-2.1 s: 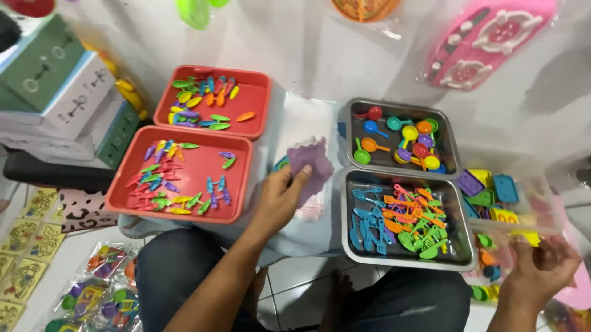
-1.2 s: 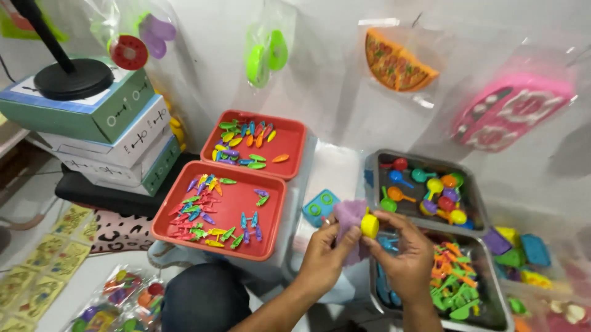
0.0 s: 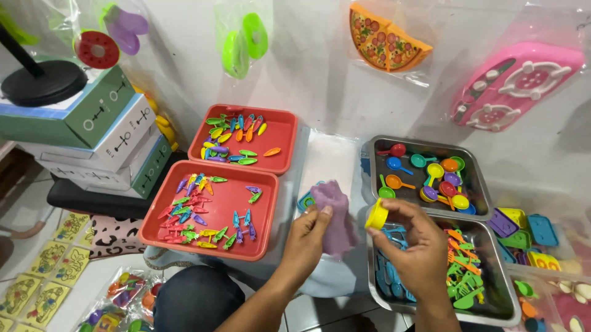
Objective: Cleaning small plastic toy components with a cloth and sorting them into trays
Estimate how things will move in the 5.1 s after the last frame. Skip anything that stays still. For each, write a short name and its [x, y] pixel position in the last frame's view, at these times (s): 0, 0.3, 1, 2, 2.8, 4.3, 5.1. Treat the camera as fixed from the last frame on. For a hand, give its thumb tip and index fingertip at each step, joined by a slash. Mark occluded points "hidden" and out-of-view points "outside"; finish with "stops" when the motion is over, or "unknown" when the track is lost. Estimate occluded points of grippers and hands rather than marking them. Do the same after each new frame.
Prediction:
purple cloth: [333, 217] [347, 230] [345, 249] [337, 247] [335, 247] [335, 241] [346, 248]
yellow toy pot: [377, 216] [361, 221] [350, 232] [354, 235] [349, 230] [343, 223] [352, 221]
left hand: [327, 212]/[332, 232] [332, 225]/[348, 218] [342, 240]/[347, 235] [341, 239]/[332, 222] [337, 238]/[331, 218] [329, 226]/[325, 213] [349, 239]/[345, 210]
right hand: [371, 236]/[384, 204] [356, 242]/[369, 200] [355, 251]/[350, 220] [360, 234]/[348, 223] [352, 239]/[347, 219] [347, 247]/[351, 214] [365, 234]/[367, 213]

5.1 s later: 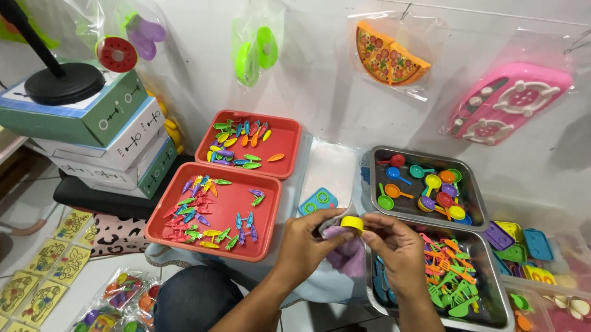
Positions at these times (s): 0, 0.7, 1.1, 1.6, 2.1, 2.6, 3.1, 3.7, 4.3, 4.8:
purple cloth: [346, 249] [345, 257] [351, 232] [355, 248] [347, 250] [315, 207] [303, 205] [305, 205] [307, 208] [312, 213]
yellow toy pot: [352, 223] [395, 213] [367, 228] [367, 235] [357, 237] [350, 238] [336, 235] stops
left hand: [349, 240]/[346, 212] [342, 246]/[350, 226] [333, 237]/[342, 197] [352, 243]/[364, 237] [344, 245]/[346, 222] [277, 188]/[301, 186] [288, 193]/[294, 190] [290, 191]/[300, 186] [287, 190]/[303, 189] [295, 194]/[309, 193]
right hand: [364, 238]/[367, 218] [405, 219]/[409, 212] [370, 233]/[373, 221] [366, 231]/[369, 223] [356, 236]/[357, 230] [358, 229]/[357, 226] [431, 204]/[431, 194] [430, 187]/[436, 178] [444, 204]/[445, 195] [438, 198]/[447, 195]

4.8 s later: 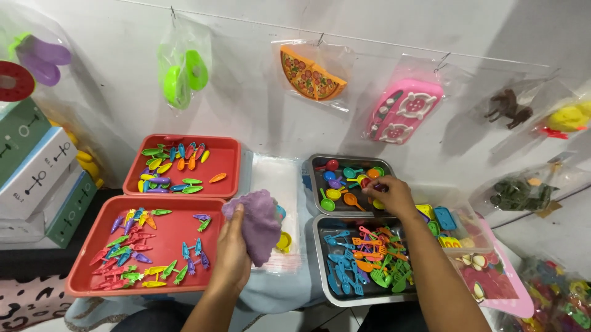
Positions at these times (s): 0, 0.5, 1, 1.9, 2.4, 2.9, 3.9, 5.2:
purple cloth: [257, 224] [278, 234] [264, 218] [279, 234] [289, 223] [307, 243] [288, 234] [280, 228]
red toy pan: [367, 184] [308, 218] [278, 224] [298, 219] [305, 212] [302, 217] [296, 226] [286, 223]
left hand: [237, 208]/[251, 206] [259, 217]/[267, 212] [267, 226]/[268, 225] [272, 220]/[281, 228] [287, 233]/[288, 210] [294, 239]/[296, 222] [289, 243]/[293, 229] [275, 224]/[292, 220]
right hand: [365, 193]/[371, 189] [306, 235]/[313, 208] [308, 250]/[298, 214] [303, 239]/[293, 238] [307, 233]/[303, 228] [326, 253]/[321, 255] [297, 251]/[295, 236] [298, 254]/[292, 245]

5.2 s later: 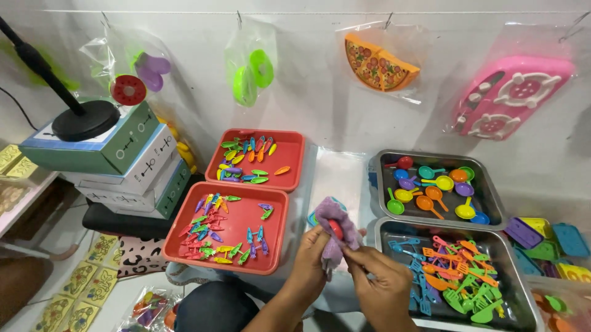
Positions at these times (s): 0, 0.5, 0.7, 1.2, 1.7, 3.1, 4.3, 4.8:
purple cloth: [334, 231] [348, 237] [354, 247] [364, 255] [357, 237] [328, 216] [319, 209] [324, 205]
red toy pan: [336, 229] hidden hidden hidden [430, 227] [366, 217] hidden hidden
left hand: [329, 227]/[348, 224] [344, 238]/[349, 240] [354, 254]/[362, 244] [365, 256]/[360, 262] [339, 234]/[351, 226] [320, 212]/[320, 205] [306, 199]/[310, 193] [305, 197]/[310, 191]
right hand: [350, 261]/[344, 250] [356, 245]/[356, 227] [369, 242]/[366, 232] [382, 243]/[376, 229] [435, 222]/[432, 209] [376, 230]/[376, 219] [444, 263]/[444, 255] [449, 240]/[449, 235]

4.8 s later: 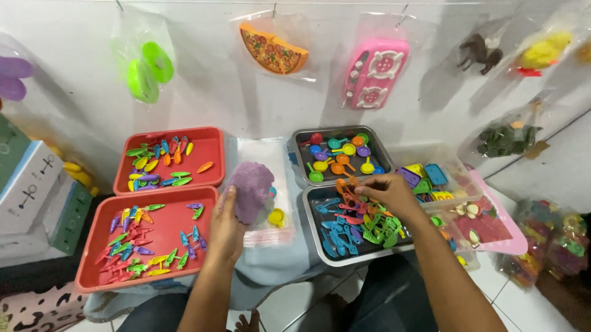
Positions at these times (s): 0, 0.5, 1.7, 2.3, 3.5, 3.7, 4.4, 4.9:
purple cloth: [250, 190] [264, 206] [278, 205] [268, 209] [287, 218] [296, 231] [288, 211] [280, 219]
orange toy utensil set: [349, 193] [276, 193] [293, 179] [284, 188] [305, 200] [317, 217] [309, 199] [311, 204]
left hand: [231, 186]/[235, 181] [269, 201]/[267, 190] [253, 217]/[278, 189] [261, 206]/[266, 198] [283, 216]/[287, 207] [295, 223]/[293, 220] [283, 210]/[282, 199] [259, 210]/[280, 201]
right hand: [359, 192]/[358, 189] [286, 182]/[286, 171] [299, 201]/[296, 201] [287, 220]/[285, 222] [314, 202]/[312, 175] [310, 210]/[306, 207] [321, 187]/[317, 183] [324, 190]/[321, 185]

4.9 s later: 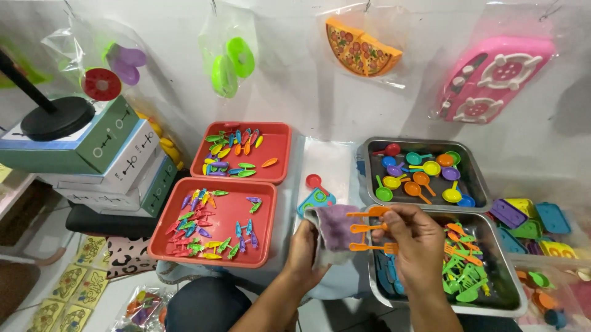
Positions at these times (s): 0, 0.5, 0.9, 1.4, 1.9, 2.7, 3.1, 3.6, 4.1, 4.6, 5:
purple cloth: [333, 233] [340, 242] [335, 250] [340, 247] [344, 241] [341, 245] [344, 226] [341, 248] [339, 242] [331, 231] [343, 237]
orange toy utensil set: [371, 229] [352, 214] [351, 225] [355, 227] [360, 209] [351, 204] [377, 196] [362, 256] [370, 247] [367, 229] [368, 227]
left hand: [313, 219]/[337, 214] [336, 229]/[341, 224] [335, 236]/[341, 226] [330, 235]/[345, 224] [340, 232]/[345, 224] [333, 229]/[340, 229] [329, 221]/[338, 216] [347, 241]/[346, 238] [341, 233]/[346, 228] [330, 219]/[335, 227] [316, 215]/[346, 217]
right hand: [390, 217]/[388, 209] [365, 221]/[361, 216] [363, 229]/[359, 223] [370, 226]/[368, 218] [376, 214]/[377, 205] [367, 227]/[362, 220] [371, 220]/[371, 213] [372, 228]/[372, 205] [372, 223]/[368, 220] [375, 226]/[372, 220] [385, 219]/[377, 212]

